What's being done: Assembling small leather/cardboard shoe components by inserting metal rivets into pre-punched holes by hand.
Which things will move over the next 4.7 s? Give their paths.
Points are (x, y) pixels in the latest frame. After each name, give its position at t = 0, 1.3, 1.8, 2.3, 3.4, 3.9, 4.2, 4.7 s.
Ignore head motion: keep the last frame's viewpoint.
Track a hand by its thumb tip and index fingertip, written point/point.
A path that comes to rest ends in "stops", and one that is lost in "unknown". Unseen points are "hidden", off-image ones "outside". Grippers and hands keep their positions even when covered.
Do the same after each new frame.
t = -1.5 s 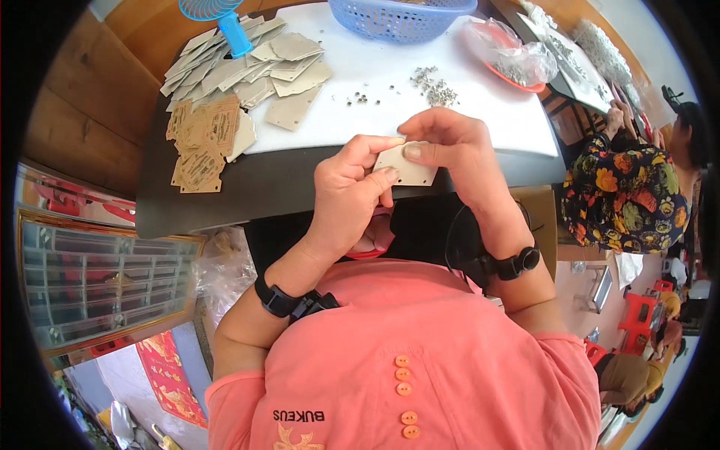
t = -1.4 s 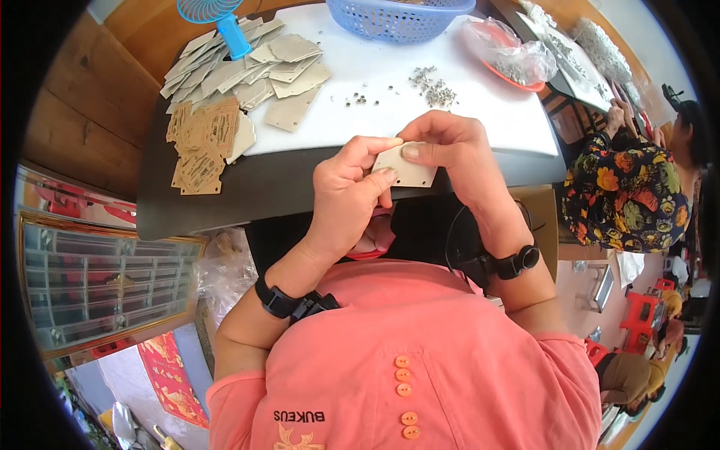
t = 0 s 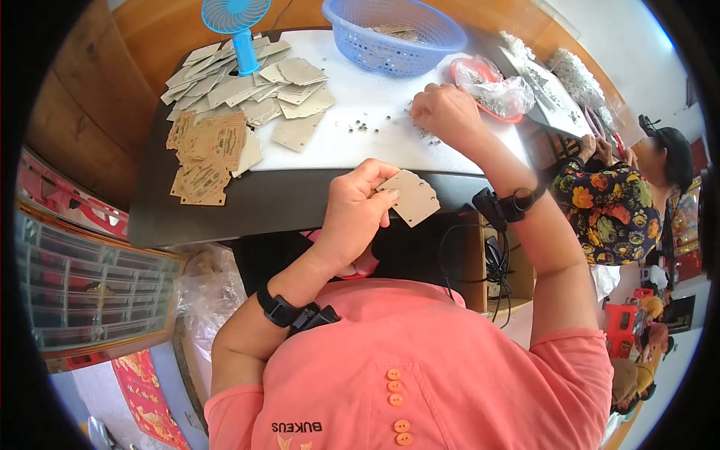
cream card with printed brown leather label: (411, 197) (407, 188) (403, 191) (399, 194) (385, 176) (397, 191) (385, 191) (391, 192)
left hand: (397, 193)/(402, 179) (391, 183)/(388, 164) (392, 182)/(384, 163) (391, 189)/(386, 169) (380, 211)/(392, 190) (388, 208)/(393, 195) (373, 212)/(381, 200) (378, 210)/(382, 201)
right hand: (421, 113)/(420, 115) (417, 119)/(417, 118) (395, 173)/(398, 166) (395, 174)/(397, 162) (404, 180)/(405, 172) (419, 198)/(420, 191) (406, 210)/(407, 202) (403, 111)/(402, 107)

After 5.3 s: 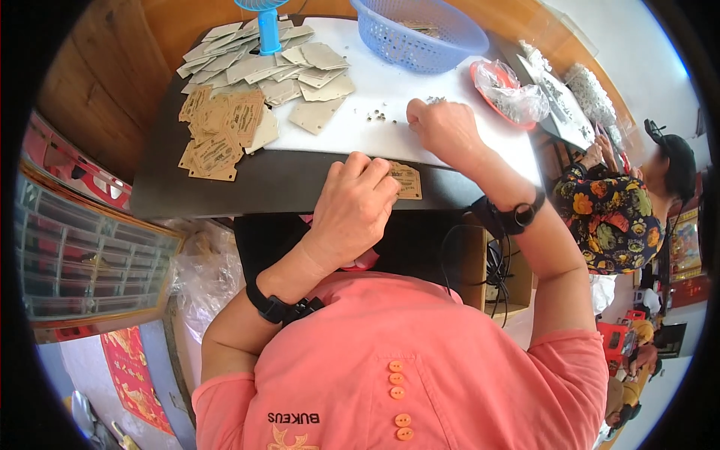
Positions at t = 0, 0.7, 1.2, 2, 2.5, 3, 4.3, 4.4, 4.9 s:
cream card with printed brown leather label: (403, 181) (404, 182) (404, 179) (403, 177) (399, 179) (397, 173) (411, 194) stops
left hand: (389, 198)/(394, 187) (389, 199)/(395, 189) (387, 201)/(400, 185) (382, 207)/(400, 185) (382, 204)/(395, 188) (383, 190)/(386, 179) (388, 213)/(398, 201) stops
right hand: (419, 122)/(419, 120) (418, 123)/(417, 123) (432, 175)/(434, 178) (422, 173)/(426, 174) (427, 130)/(427, 131) (414, 109)/(416, 108) (416, 178)/(421, 179) stops

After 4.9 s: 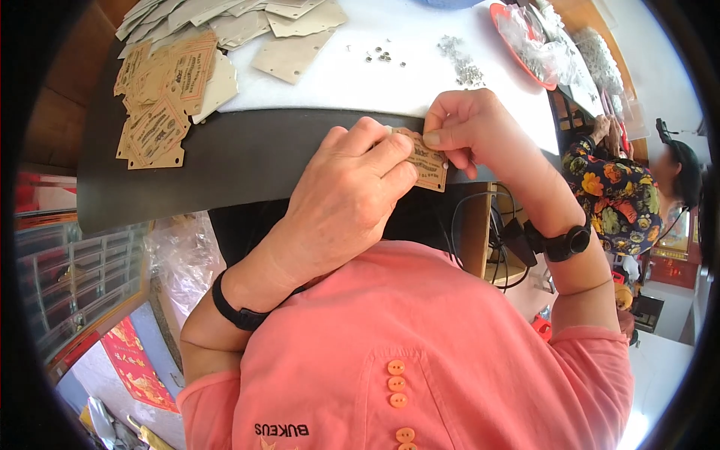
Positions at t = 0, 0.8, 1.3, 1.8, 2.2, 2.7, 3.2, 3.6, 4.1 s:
cream card with printed brown leather label: (425, 162) (416, 149) (415, 146) (412, 149) (409, 148) stops
left hand: (391, 188)/(408, 175) (385, 166)/(396, 159) (386, 160)/(395, 152) (385, 167)/(393, 157) (376, 174)/(389, 163) (376, 178)/(390, 165) (375, 181)/(394, 164) (371, 174)/(387, 161) (379, 177)/(400, 142)
right hand: (429, 138)/(435, 142) (443, 60)/(445, 65) (398, 57)/(397, 53) (407, 61)/(401, 60) (406, 81)/(403, 78) (398, 117)/(397, 115) (399, 119)/(401, 116) (411, 104)/(411, 98) (460, 163)/(471, 157)

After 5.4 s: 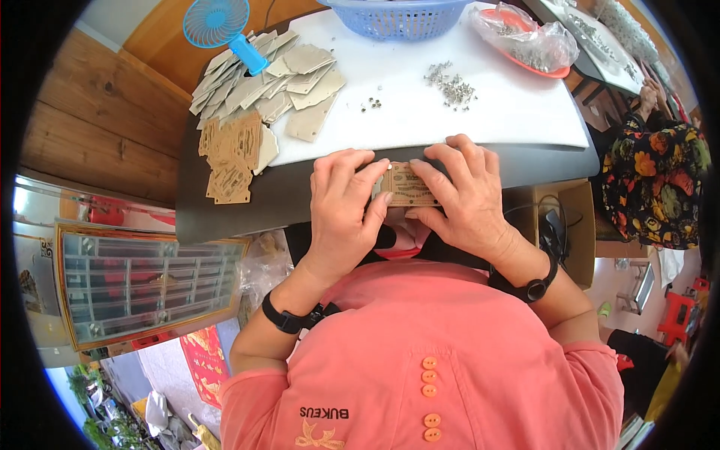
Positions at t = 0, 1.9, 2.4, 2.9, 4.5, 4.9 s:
printed brown leather label: (229, 181) (238, 183) (345, 155) (450, 139) (445, 147) (445, 144)
cream card with punched holes: hidden hidden hidden hidden (289, 64) (275, 110)
left hand: (381, 192)/(386, 164) (248, 196)/(225, 172) (329, 169)/(325, 155) (352, 101)/(357, 86) (287, 90)/(290, 50) (285, 107)/(276, 87)
right hand: (419, 211)/(419, 164) (387, 186)/(386, 179) (373, 168)/(368, 149) (457, 141)/(458, 121) (451, 153)/(454, 132) (454, 144)/(454, 126)

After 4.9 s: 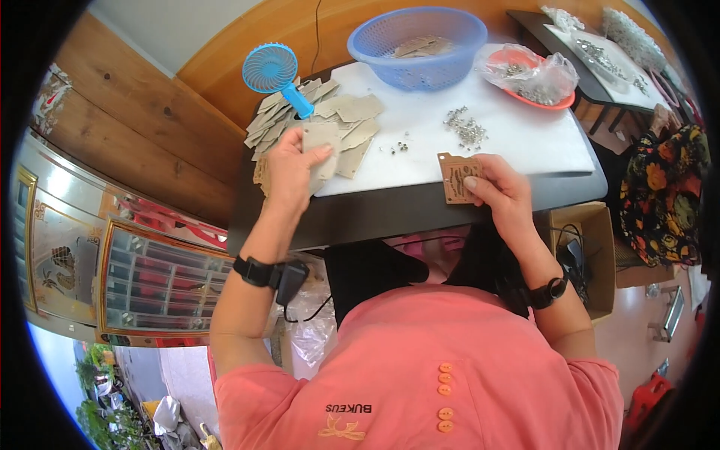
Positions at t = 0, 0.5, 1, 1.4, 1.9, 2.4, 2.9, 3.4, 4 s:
printed brown leather label: (460, 179) (429, 182) (423, 195) hidden hidden hidden hidden hidden hidden
cream card with punched holes: (322, 150) (404, 177) (420, 175) (435, 196) (438, 200) stops
left hand: (330, 148)/(323, 131) (408, 177)/(414, 161) (408, 185)/(410, 150) (399, 188)/(411, 165) (418, 208)/(427, 183) (408, 208)/(413, 184) (411, 212)/(420, 200) (410, 212)/(415, 201) (414, 209)/(420, 196)
right hand: (468, 179)/(468, 163) (436, 183)/(436, 161) (453, 187)/(442, 147) (466, 195)/(464, 185) (463, 201)/(464, 185) (456, 204)/(457, 195) (455, 209)/(461, 195) (454, 207)/(460, 197) (457, 201)/(459, 192)

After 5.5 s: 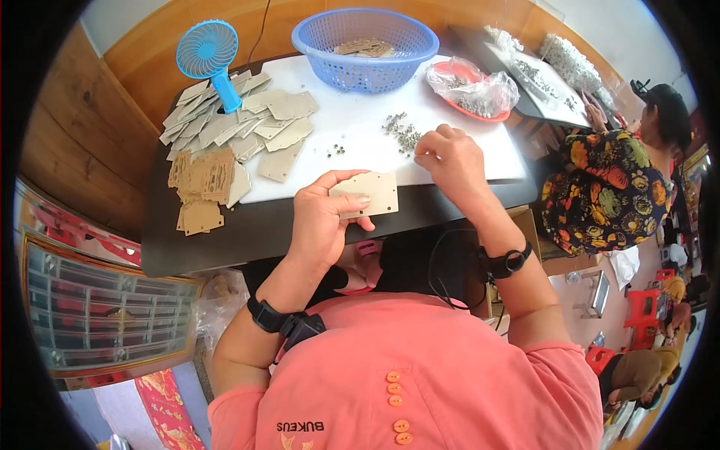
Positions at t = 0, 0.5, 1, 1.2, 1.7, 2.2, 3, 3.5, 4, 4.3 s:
cream card with punched holes: (368, 195) (367, 192) (366, 192) (366, 192) (364, 192) (365, 194) (365, 197) (366, 202) (365, 205) (364, 210)
left hand: (364, 197)/(367, 172) (365, 200)/(367, 173) (365, 196)/(365, 170) (363, 195)/(362, 168) (363, 196)/(362, 170) (365, 197)/(363, 170) (365, 201)/(365, 174) (369, 208)/(370, 183) (367, 214)/(370, 190) (371, 218)/(375, 199)
right hand: (421, 158)/(422, 154) (414, 155)/(414, 155) (410, 162)/(411, 157) (423, 160)/(425, 154) (421, 168)/(418, 167) (419, 170)/(420, 166) (383, 184)/(386, 177) (386, 186)/(387, 174) (391, 193)/(399, 185) (395, 203)/(399, 191)

